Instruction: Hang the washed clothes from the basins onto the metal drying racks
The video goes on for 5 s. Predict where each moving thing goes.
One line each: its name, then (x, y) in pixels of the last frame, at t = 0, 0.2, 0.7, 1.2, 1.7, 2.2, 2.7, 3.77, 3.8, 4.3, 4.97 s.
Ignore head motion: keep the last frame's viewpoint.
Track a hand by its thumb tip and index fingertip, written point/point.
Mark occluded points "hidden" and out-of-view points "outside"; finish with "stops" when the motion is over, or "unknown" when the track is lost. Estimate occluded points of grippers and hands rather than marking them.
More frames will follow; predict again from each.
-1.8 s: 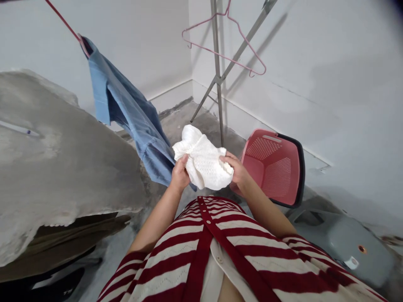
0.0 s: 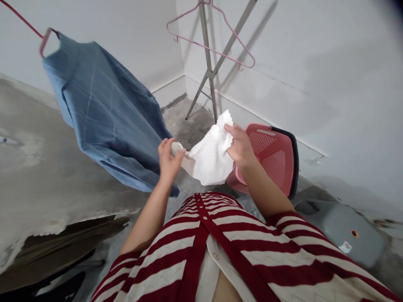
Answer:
cream white textured top: (211, 155) (208, 146) (207, 131) (197, 149) (204, 158) (215, 157) (214, 166) (196, 182) (196, 181) (186, 189) (189, 184)
pink wire hanger: (212, 29) (212, 29) (212, 29) (212, 29) (212, 29) (212, 29) (212, 29) (212, 29) (212, 29) (210, 30) (231, 43)
left hand: (184, 151)/(177, 141) (207, 170)/(206, 161) (194, 145)/(196, 142) (181, 128)/(180, 127) (184, 131)/(181, 137) (191, 155)/(190, 156) (191, 161)/(186, 165) (172, 174)/(177, 174) (173, 174)/(178, 175) (182, 186)/(188, 184) (180, 163)/(184, 170)
right hand: (224, 126)/(223, 124) (216, 119)/(214, 118) (219, 114)/(219, 116) (238, 133)/(239, 135) (239, 137)/(237, 134) (236, 137)/(232, 134) (226, 144)/(223, 142) (208, 162)/(205, 162) (208, 157)/(206, 157) (225, 34)/(235, 25) (231, 75)/(232, 74)

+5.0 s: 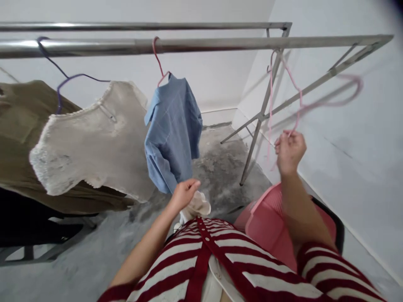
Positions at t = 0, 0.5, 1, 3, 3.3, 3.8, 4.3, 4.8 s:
cream white textured top: (196, 206) (201, 175) (205, 175) hidden hidden outside outside outside
pink wire hanger: (293, 105) (259, 208) (234, 187) outside hidden outside outside outside
left hand: (198, 183)/(198, 190) (209, 144)/(207, 150) (204, 159)/(204, 156) unknown
right hand: (282, 129)/(284, 128) (261, 203)/(254, 198) (237, 190)/(233, 186) outside outside outside (134, 279)/(132, 252) outside/(122, 273)

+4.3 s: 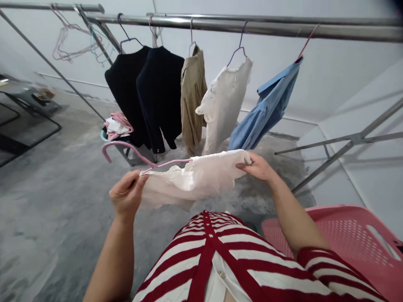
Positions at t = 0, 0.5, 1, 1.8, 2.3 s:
cream white textured top: (195, 178) (202, 170) (220, 167) (236, 158) (284, 154)
pink wire hanger: (157, 169) (179, 156) (216, 137) (256, 123) (307, 118)
left hand: (145, 175)/(144, 175) (164, 160)/(163, 158) (175, 157)/(168, 143) (154, 145)/(153, 141) (204, 139)/(204, 134)
right hand: (237, 164)/(236, 154) (259, 158)/(253, 146) (265, 141)/(261, 145) (300, 142)/(297, 139) (378, 147)/(369, 147)

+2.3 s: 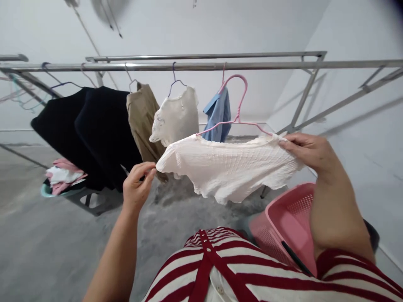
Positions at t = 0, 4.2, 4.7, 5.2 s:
white top with blue trim: (60, 176) (50, 176) (60, 174) (50, 169)
right hand: (282, 144)/(280, 144) (57, 173)/(69, 164) (72, 168)/(79, 168) (62, 162)/(68, 163)

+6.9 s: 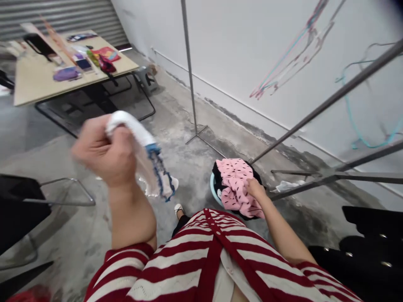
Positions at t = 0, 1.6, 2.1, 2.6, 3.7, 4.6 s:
white top with blue trim: (146, 158) (159, 99) (177, 117) (184, 113) (181, 106) (180, 104)
pink wire hanger: (284, 64) (284, 64) (284, 64) (284, 64) (288, 52) (260, 47)
pink garment with black dots: (238, 186) hidden (193, 89) stops
left hand: (125, 130)/(127, 123) (141, 112)/(142, 109) (168, 109)/(172, 110) unknown
right hand: (245, 185)/(245, 182) (160, 75)/(164, 79) (193, 117)/(195, 122) (196, 121)/(195, 124) (287, 58)/(292, 68) (240, 71)/(245, 77)

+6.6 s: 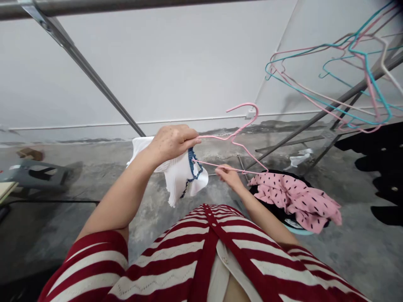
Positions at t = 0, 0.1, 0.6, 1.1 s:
white top with blue trim: (176, 168) (178, 172) (184, 169) (196, 168)
pink wire hanger: (227, 149) (231, 152) (200, 140) (183, 146)
left hand: (199, 140)/(195, 142) (201, 143)/(198, 145) (173, 146)/(175, 146) (163, 153)/(165, 152)
right hand: (216, 170)/(217, 171) (204, 169)/(207, 168) (222, 154)/(222, 154) (264, 140)/(253, 149)

